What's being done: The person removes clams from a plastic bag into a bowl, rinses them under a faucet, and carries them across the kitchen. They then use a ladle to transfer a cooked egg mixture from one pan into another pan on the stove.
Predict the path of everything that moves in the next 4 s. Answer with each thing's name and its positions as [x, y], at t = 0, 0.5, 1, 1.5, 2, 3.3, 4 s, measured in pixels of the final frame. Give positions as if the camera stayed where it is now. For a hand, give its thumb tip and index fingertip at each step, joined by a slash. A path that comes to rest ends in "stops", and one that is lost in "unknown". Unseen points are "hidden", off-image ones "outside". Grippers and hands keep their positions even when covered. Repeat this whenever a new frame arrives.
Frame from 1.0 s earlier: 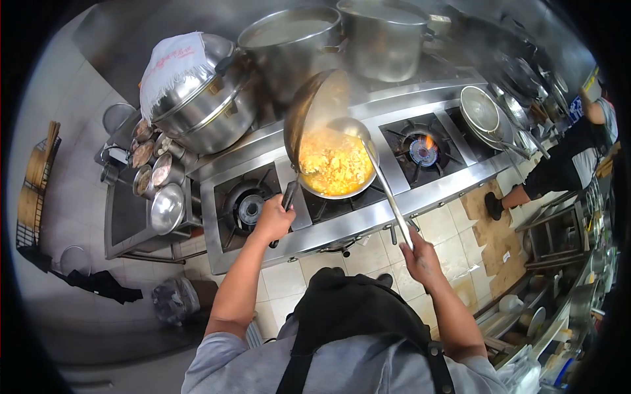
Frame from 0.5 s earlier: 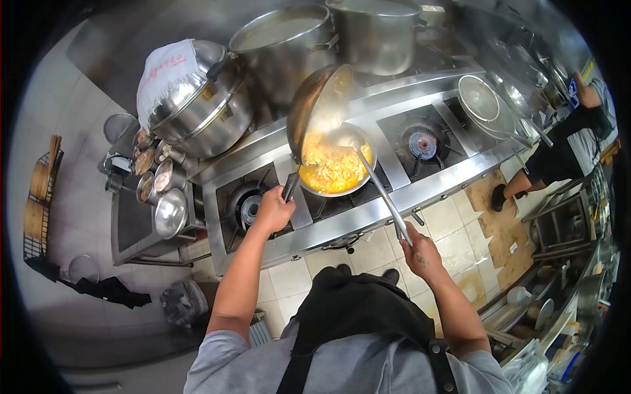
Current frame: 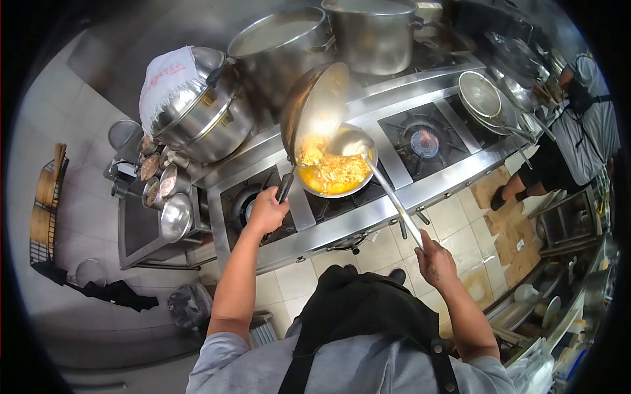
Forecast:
dark metal wok with black handle: [314, 111] [316, 113] [310, 106] [300, 105] [302, 106] [301, 99] [315, 109]
long steel ladle: [381, 179] [367, 180] [377, 180] [334, 144] [359, 120] [362, 167] [378, 147]
left hand: [287, 202]/[284, 201] [288, 199]/[283, 202] [285, 196]/[282, 198] [283, 205]/[282, 203] [285, 205]/[282, 205] [276, 194]/[273, 193] [289, 212]/[286, 210]
right hand: [419, 248]/[422, 227] [412, 237]/[413, 218] [423, 239]/[423, 219] [377, 212]/[379, 185] [401, 187]/[404, 164] [411, 234]/[413, 212] [430, 210]/[431, 187]

